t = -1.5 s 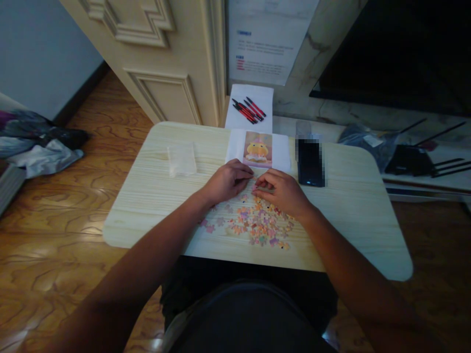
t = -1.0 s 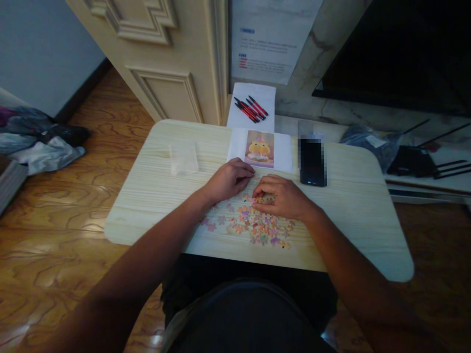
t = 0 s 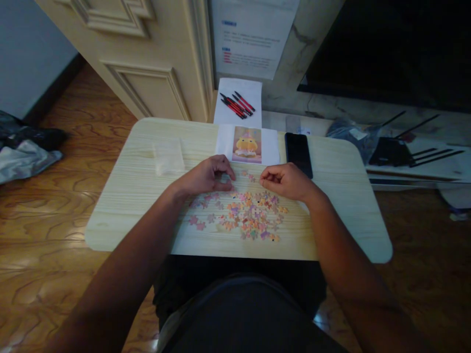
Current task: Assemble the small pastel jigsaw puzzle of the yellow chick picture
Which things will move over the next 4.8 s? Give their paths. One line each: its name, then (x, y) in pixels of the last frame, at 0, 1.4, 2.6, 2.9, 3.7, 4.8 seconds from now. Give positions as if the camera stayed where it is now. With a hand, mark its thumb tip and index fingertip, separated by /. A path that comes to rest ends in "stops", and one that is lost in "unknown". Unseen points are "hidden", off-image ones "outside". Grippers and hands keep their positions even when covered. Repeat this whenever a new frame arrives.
small pink jigsaw piece: hidden hidden hidden hidden (244, 195) (245, 181)
left hand: (232, 188)/(234, 182) (233, 187)/(232, 186) (228, 178)/(231, 176) (225, 186)/(229, 184) (224, 192)/(228, 189) (236, 187)/(232, 180)
right hand: (261, 183)/(262, 185) (271, 188)/(271, 189) (250, 191)/(240, 190) (246, 196)/(236, 196) (248, 200)/(247, 198) (244, 186)/(247, 180)

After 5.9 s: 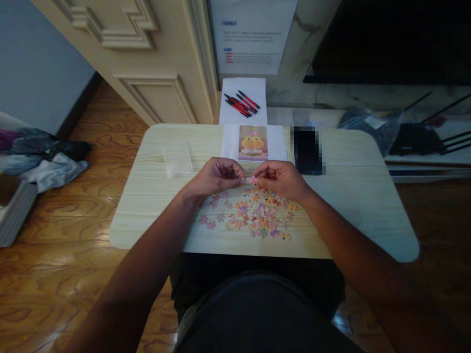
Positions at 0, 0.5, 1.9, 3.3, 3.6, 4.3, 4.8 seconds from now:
left hand: (247, 186)/(242, 180) (248, 187)/(243, 181) (245, 176)/(243, 174) (240, 183)/(240, 183) stops
right hand: (250, 184)/(253, 179) (250, 182)/(253, 178) (252, 181)/(251, 180) (243, 212)/(241, 209) (243, 212)/(243, 209) (241, 209)/(244, 207) (250, 221)/(251, 221)

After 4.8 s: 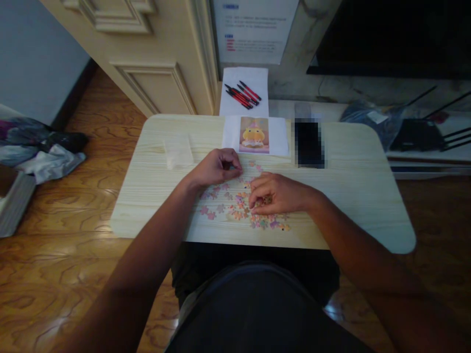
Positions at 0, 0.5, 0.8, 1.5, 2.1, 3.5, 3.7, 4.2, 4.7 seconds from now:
small pastel jigsaw piece: hidden (254, 224) (247, 211) (252, 172) (259, 166) (254, 167) hidden hidden hidden
pale pink jigsaw piece: hidden hidden hidden hidden (253, 179) (253, 179) (253, 179) (255, 177) (255, 167)
left hand: (241, 173)/(240, 174) (240, 173)/(240, 174) (242, 172)/(241, 173) (250, 173)/(253, 166) (245, 170)/(245, 170) (241, 171)/(244, 167) (244, 172)/(244, 169) (246, 172)/(244, 170) (249, 173)/(247, 168)
right hand: (250, 212)/(251, 212) (255, 224)/(259, 227) (248, 210)/(252, 210) (247, 171)/(251, 174) (260, 168)/(259, 168) (256, 171)/(253, 171) (255, 184)/(252, 181) (257, 180)/(256, 177) (255, 170)/(256, 166)

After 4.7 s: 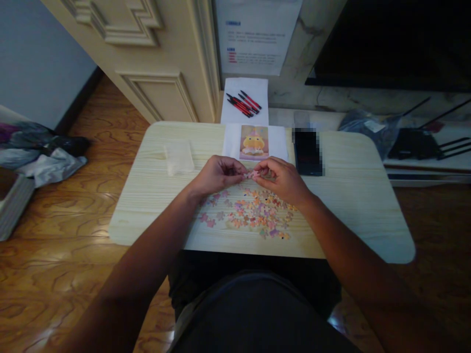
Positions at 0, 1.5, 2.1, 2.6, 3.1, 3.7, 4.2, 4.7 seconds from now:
right hand: (255, 178)/(256, 174) (247, 178)/(255, 172) (247, 178)/(253, 174) (246, 178)/(253, 175) (248, 177)/(253, 175) (250, 176)/(256, 171) (275, 149)/(276, 155) (265, 179)/(260, 175)

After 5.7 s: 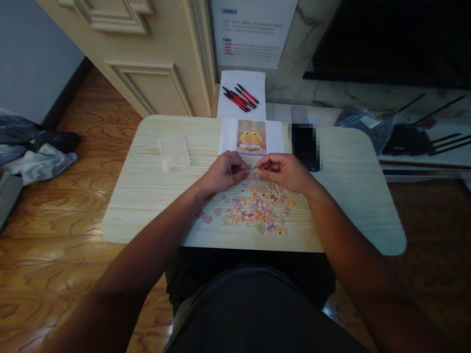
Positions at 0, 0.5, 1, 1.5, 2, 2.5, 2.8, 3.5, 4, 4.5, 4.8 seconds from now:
right hand: (256, 176)/(257, 170) (254, 173)/(256, 167) (250, 173)/(252, 167) (251, 170)/(251, 165) (254, 168)/(257, 164) (253, 169)/(257, 166) (255, 169)/(259, 166) (259, 170)/(258, 170) (270, 154)/(268, 155) (258, 173)/(256, 173) (255, 181)/(252, 179)

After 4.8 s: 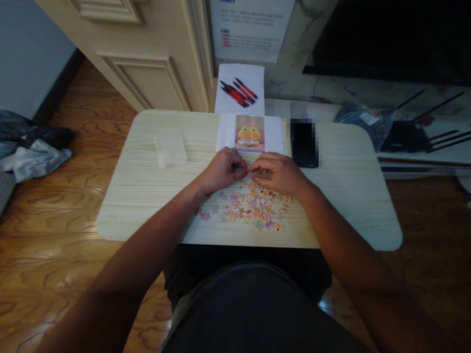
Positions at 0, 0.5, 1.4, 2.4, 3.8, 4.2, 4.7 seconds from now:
left hand: (246, 170)/(244, 175) (247, 167)/(241, 171) (230, 172)/(232, 168) (228, 174)/(233, 171) (230, 172)/(231, 168) (230, 165)/(228, 163) (231, 166)/(230, 163)
right hand: (253, 177)/(250, 175) (256, 177)/(253, 173) (261, 173)/(257, 172) stops

